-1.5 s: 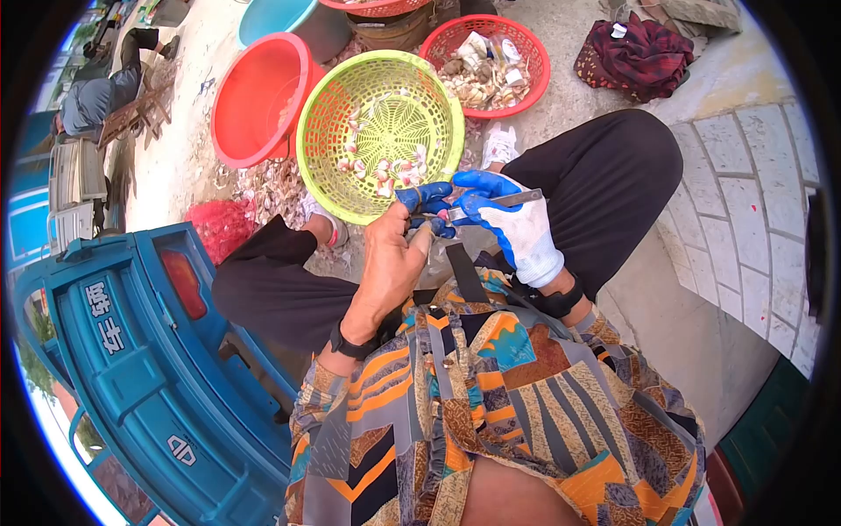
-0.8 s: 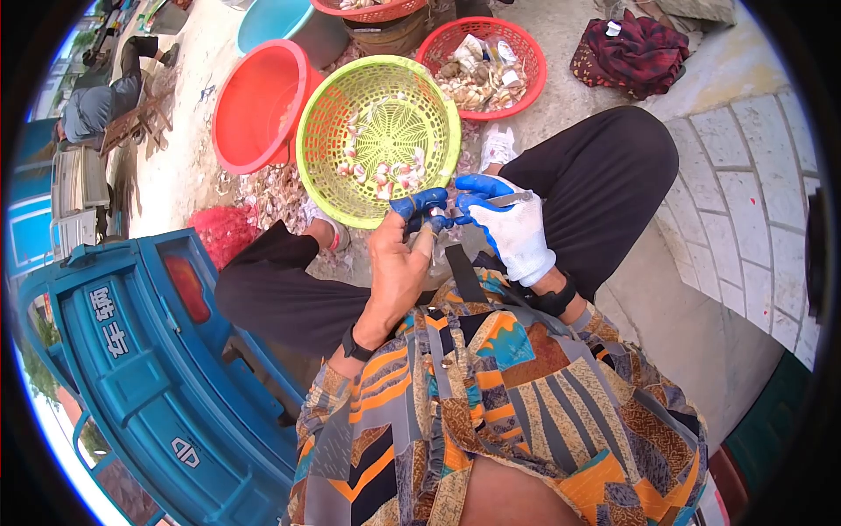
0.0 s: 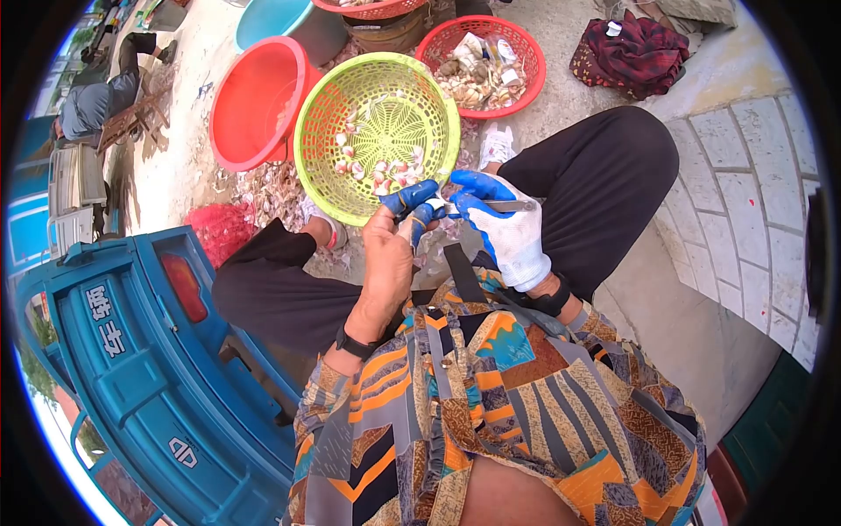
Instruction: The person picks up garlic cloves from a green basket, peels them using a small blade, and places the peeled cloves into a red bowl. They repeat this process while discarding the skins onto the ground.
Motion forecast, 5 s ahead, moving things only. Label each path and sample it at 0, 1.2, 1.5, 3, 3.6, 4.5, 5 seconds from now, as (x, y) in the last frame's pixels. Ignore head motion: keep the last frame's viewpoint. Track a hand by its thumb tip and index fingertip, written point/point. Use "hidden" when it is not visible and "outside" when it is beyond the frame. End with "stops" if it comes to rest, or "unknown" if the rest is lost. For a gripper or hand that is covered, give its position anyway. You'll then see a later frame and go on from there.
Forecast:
small metal blade: (494, 206) (511, 191) (503, 190) (495, 200) (499, 199) (491, 204) (498, 200)
garlic clove: (435, 205) (410, 213) (269, 120) hidden hidden hidden hidden
garlic clove: hidden hidden hidden (440, 202) (442, 209) (437, 221) (439, 215)
left hand: (428, 207)/(427, 192) (392, 207)/(406, 190) (247, 132)/(267, 118) (439, 219)/(439, 191) (440, 216)/(439, 196) (428, 230)/(434, 194) (436, 214)/(437, 191)
right hand: (464, 205)/(460, 180) (497, 181)/(491, 161) (484, 183)/(477, 164) (466, 196)/(467, 168) (475, 201)/(468, 183) (461, 205)/(456, 184) (471, 208)/(469, 184)

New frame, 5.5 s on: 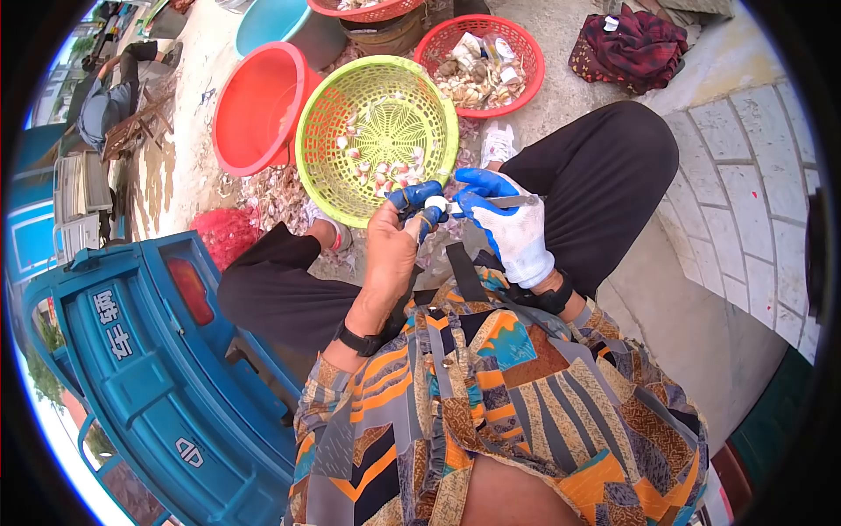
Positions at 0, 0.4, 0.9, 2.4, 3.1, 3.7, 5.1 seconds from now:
small metal blade: (497, 203) (500, 202) (502, 203) (493, 205) (477, 200) (489, 193) (507, 200)
garlic clove: (436, 204) (442, 205) (440, 208) (405, 213) hidden hidden hidden
garlic clove: hidden hidden hidden hidden hidden (396, 161) (442, 218)
left hand: (435, 210)/(433, 191) (442, 214)/(441, 198) (440, 217)/(436, 197) (387, 206)/(411, 206) (353, 155)/(337, 152) (380, 155)/(394, 147) (431, 225)/(444, 206)
right hand: (466, 201)/(464, 177) (469, 197)/(467, 172) (471, 199)/(469, 175) (463, 207)/(463, 187) (450, 204)/(453, 183) (458, 195)/(461, 166) (482, 198)/(482, 170)

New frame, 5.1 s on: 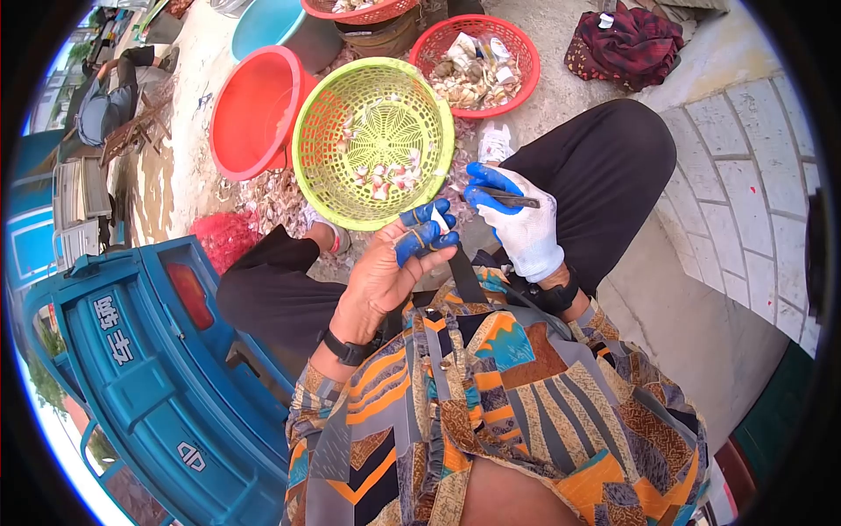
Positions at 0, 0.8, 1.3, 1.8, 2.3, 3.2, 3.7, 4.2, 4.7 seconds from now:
small metal blade: (503, 200) (495, 215) (494, 213) (487, 213) (490, 215) (487, 213) (494, 212) (506, 189) (490, 188)
garlic clove: (438, 218) (440, 222) (433, 222) (435, 230) (442, 237) (441, 239) (444, 227) (360, 190) hidden
left hand: (427, 226)/(439, 207) (431, 217)/(438, 203) (435, 230)/(430, 207) (429, 239)/(427, 207) (434, 243)/(437, 225) (434, 240)/(436, 217) (438, 225)/(439, 208) (340, 190)/(359, 176) (342, 146)/(337, 146)
right hand: (477, 198)/(477, 170) (463, 216)/(459, 191) (461, 220)/(457, 188) (456, 220)/(451, 193) (462, 223)/(454, 204) (465, 215)/(454, 203) (467, 215)/(458, 191) (486, 183)/(476, 168) (469, 187)/(461, 171)

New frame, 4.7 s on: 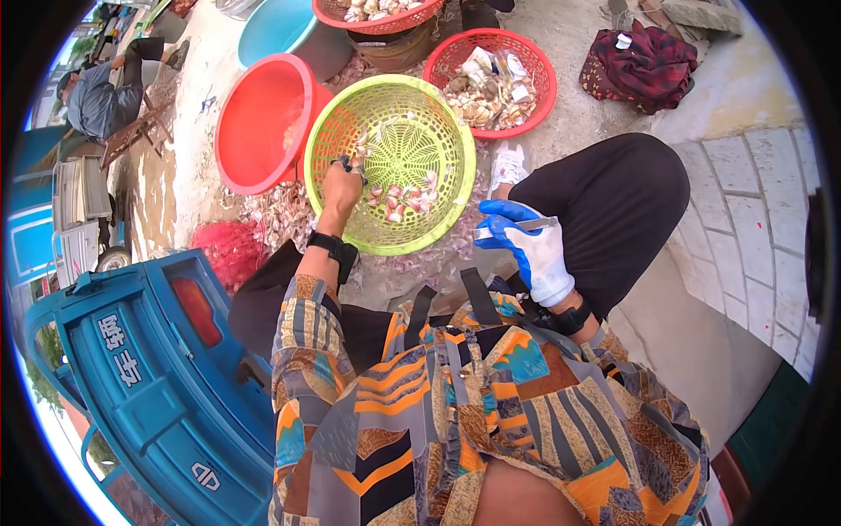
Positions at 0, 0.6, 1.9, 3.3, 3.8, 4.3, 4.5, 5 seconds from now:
small metal blade: (518, 226) (506, 233) (527, 236) (529, 242) (525, 245) (529, 244) (528, 244) (534, 236)
garlic clove: hidden (391, 168) (466, 230) (471, 245) (446, 233) (473, 246) stops
left hand: (357, 164)/(351, 163) (389, 170)/(379, 162) (465, 238)/(467, 217) (468, 255)/(471, 233) (441, 239)/(444, 219) (475, 252)/(475, 244) (470, 250)/(473, 242) (473, 255)/(478, 247)
right hand: (498, 225)/(489, 207) (486, 238)/(477, 212) (505, 238)/(501, 214) (500, 240)/(496, 218) (495, 249)/(491, 218) (503, 245)/(497, 219) (502, 242)/(496, 221) (512, 233)/(503, 217)

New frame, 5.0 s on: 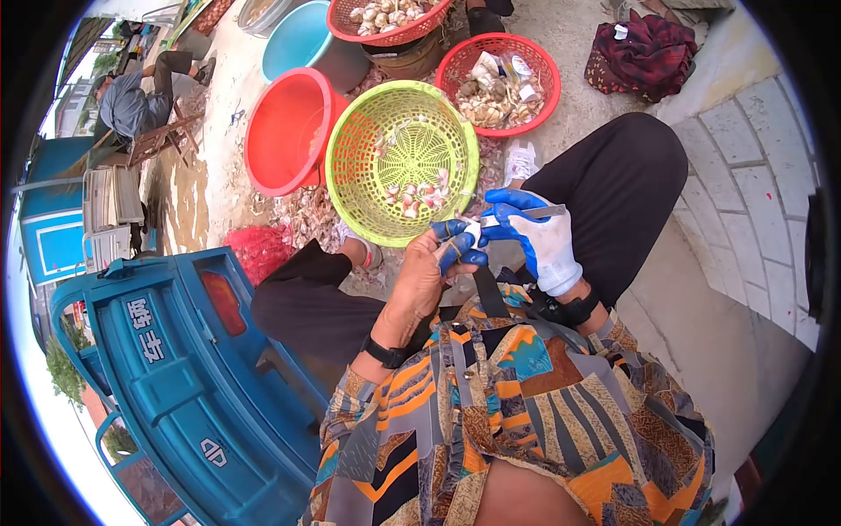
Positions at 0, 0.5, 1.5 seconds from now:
right hand: (503, 213)/(495, 199) (493, 227)/(490, 205) (501, 227)/(493, 204)

